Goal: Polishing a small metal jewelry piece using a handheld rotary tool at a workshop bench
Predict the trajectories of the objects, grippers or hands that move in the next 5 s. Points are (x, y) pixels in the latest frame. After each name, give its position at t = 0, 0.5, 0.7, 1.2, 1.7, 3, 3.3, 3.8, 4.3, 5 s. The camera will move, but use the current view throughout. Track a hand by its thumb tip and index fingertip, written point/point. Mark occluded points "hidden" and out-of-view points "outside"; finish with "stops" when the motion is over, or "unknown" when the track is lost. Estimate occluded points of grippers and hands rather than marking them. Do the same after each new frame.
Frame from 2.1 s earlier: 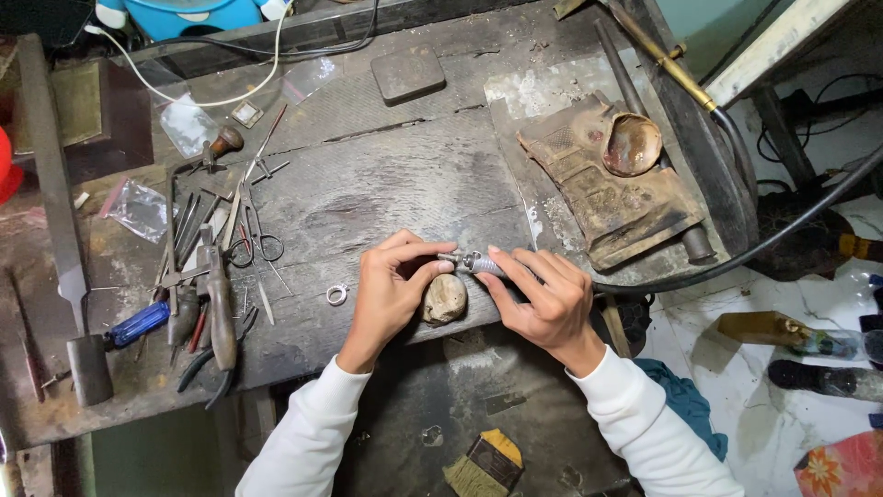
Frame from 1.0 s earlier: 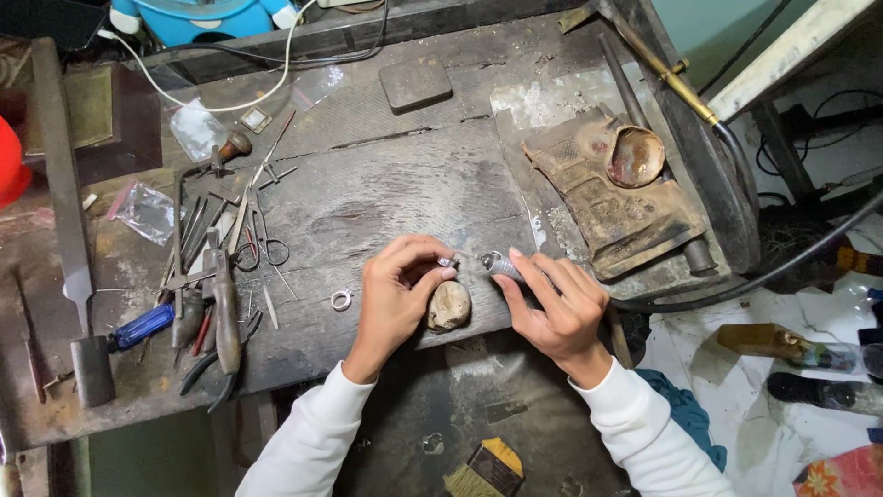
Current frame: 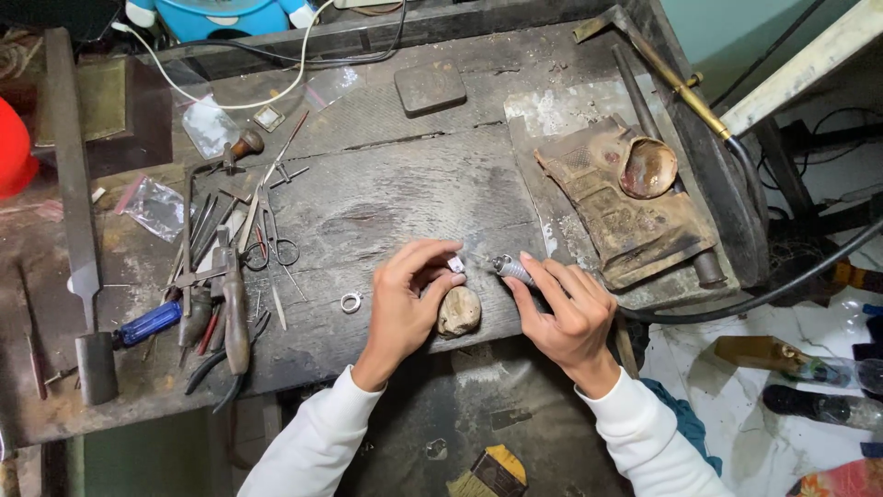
silver rotary tool handpiece with black flexible shaft: (520, 272) (538, 274) (524, 284) (509, 287) stops
left hand: (463, 272)/(460, 244) (465, 274)/(467, 254) (466, 275)/(468, 255) (466, 276)/(472, 259) (466, 276)/(472, 260) (467, 279)/(468, 256) (469, 278)/(470, 257) (464, 277)/(466, 256) (463, 276)/(464, 256) (461, 276)/(458, 256)
right hand: (510, 275)/(523, 260) (530, 277)/(538, 260) (514, 291)/(519, 274) (503, 293)/(505, 278) stops

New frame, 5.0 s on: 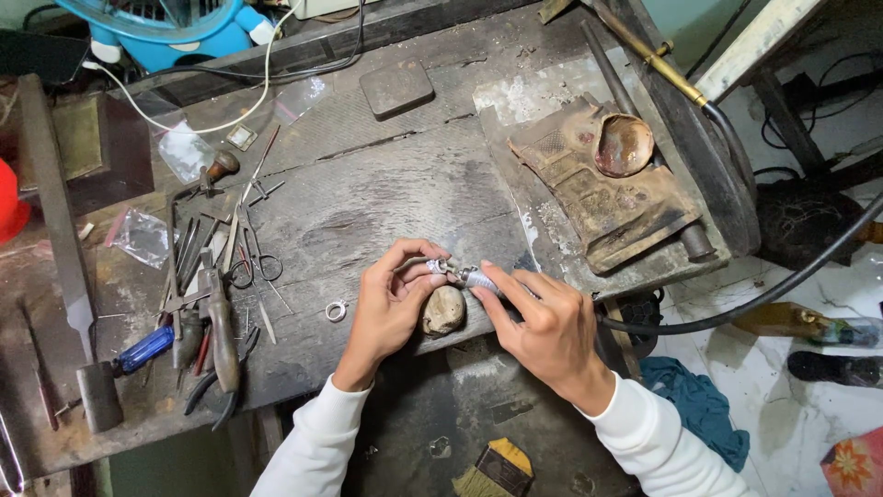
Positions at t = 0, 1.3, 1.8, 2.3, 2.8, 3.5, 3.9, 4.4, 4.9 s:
left hand: (440, 275)/(436, 255) (441, 275)/(444, 251) (440, 274)/(445, 250) (441, 275)/(447, 251) (441, 274)/(448, 250) (441, 279)/(441, 255) (438, 279)/(428, 268) (441, 280)/(429, 274) (443, 279)/(431, 275)

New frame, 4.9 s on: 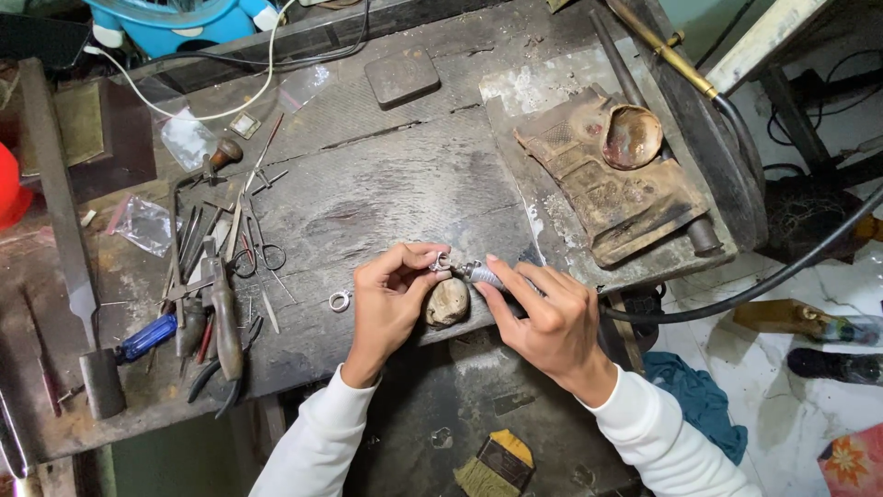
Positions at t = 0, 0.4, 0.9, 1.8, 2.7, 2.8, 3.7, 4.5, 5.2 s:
left hand: (447, 270)/(436, 267) (449, 269)/(436, 267) (445, 268)/(434, 258) (452, 273)/(438, 234) (453, 276)/(442, 264) (453, 275)/(442, 263) (451, 277)/(441, 264) (449, 269)/(452, 244) (449, 269)/(458, 243)

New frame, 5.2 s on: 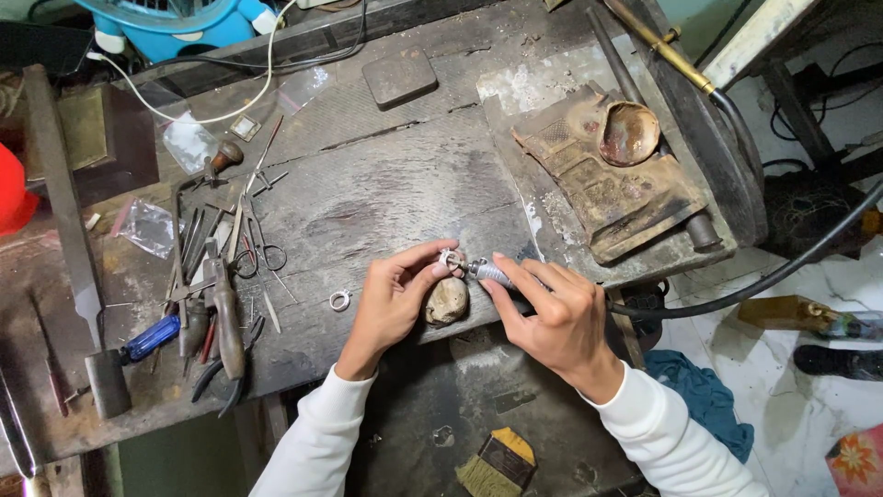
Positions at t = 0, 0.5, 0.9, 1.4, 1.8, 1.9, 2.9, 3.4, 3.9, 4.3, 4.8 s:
left hand: (448, 267)/(456, 242) (449, 270)/(448, 246) (446, 273)/(440, 259) (447, 274)/(437, 268) (448, 274)/(437, 267) (449, 274)/(437, 266) (445, 269)/(445, 246) (448, 267)/(454, 243) (448, 268)/(454, 244) (452, 272)/(460, 248) (450, 271)/(457, 253)

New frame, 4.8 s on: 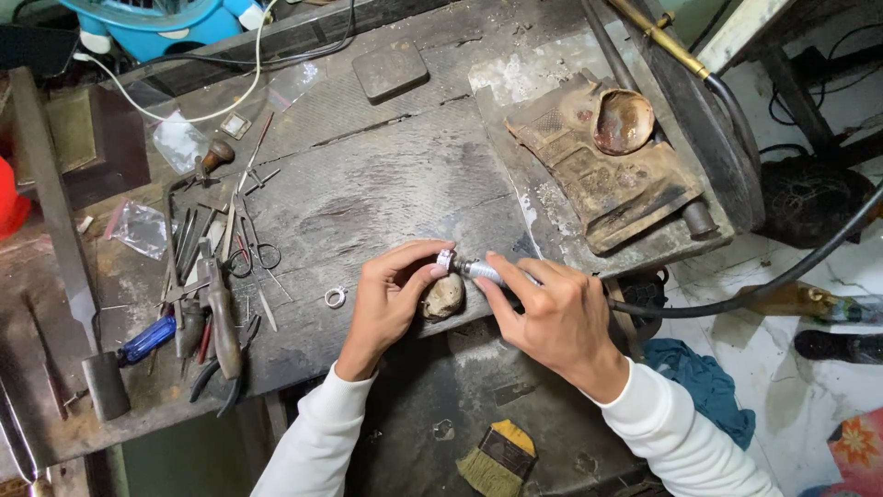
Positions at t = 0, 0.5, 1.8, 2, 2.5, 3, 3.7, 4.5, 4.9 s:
silver rotary tool handpiece with black flexible shaft: (491, 272) (490, 275) (505, 269) (497, 272) (491, 268) (489, 274) (513, 264) (510, 245) (483, 267)
small silver ring: (446, 260) (445, 263) (429, 244) (442, 251) (442, 256) (441, 259) (430, 244) (429, 257) (433, 309)
left hand: (445, 265)/(451, 247) (448, 266)/(454, 251) (433, 255)/(430, 225) (443, 264)/(438, 235) (446, 265)/(445, 242) (445, 265)/(445, 246) (430, 254)/(431, 225) (438, 270)/(413, 227) (435, 322)/(422, 296)
right hand: (480, 281)/(488, 264) (478, 282)/(486, 265) (495, 275)/(503, 260) (485, 279)/(491, 262) (481, 276)/(487, 257) (477, 281)/(483, 264) (501, 266)/(506, 250) (488, 246)/(496, 221) (450, 342)/(431, 321)

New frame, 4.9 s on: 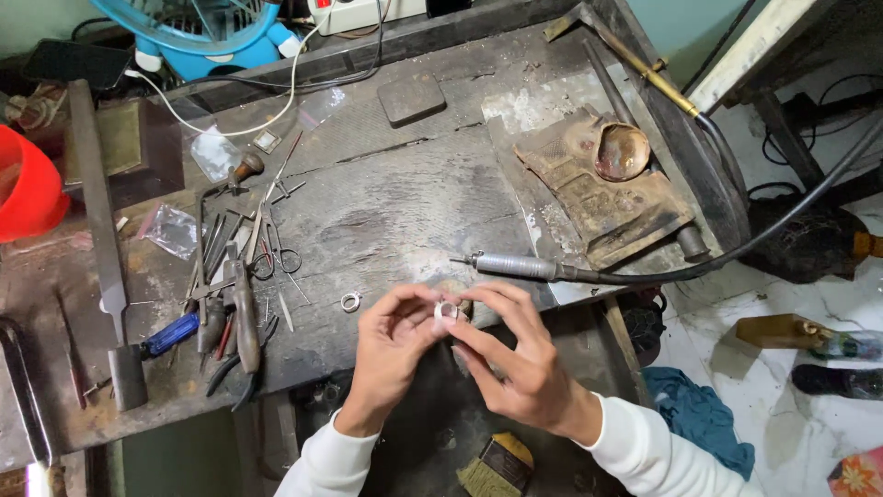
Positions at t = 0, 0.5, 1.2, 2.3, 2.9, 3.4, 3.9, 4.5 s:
small silver ring: (447, 311) (456, 330) (451, 324) (446, 322) (458, 325) (448, 331) (450, 320) (416, 299)
left hand: (448, 324)/(436, 300) (458, 343)/(449, 319) (459, 339)/(451, 314) (457, 335)/(446, 313) (464, 336)/(461, 315) (454, 341)/(453, 320) (457, 338)/(449, 311) (427, 311)/(414, 283)
right hand: (463, 340)/(447, 319) (461, 349)/(451, 337) (478, 345)/(458, 330) (468, 362)/(452, 333) (478, 353)/(456, 333) (472, 359)/(456, 337) (475, 354)/(456, 331) (494, 332)/(481, 318)

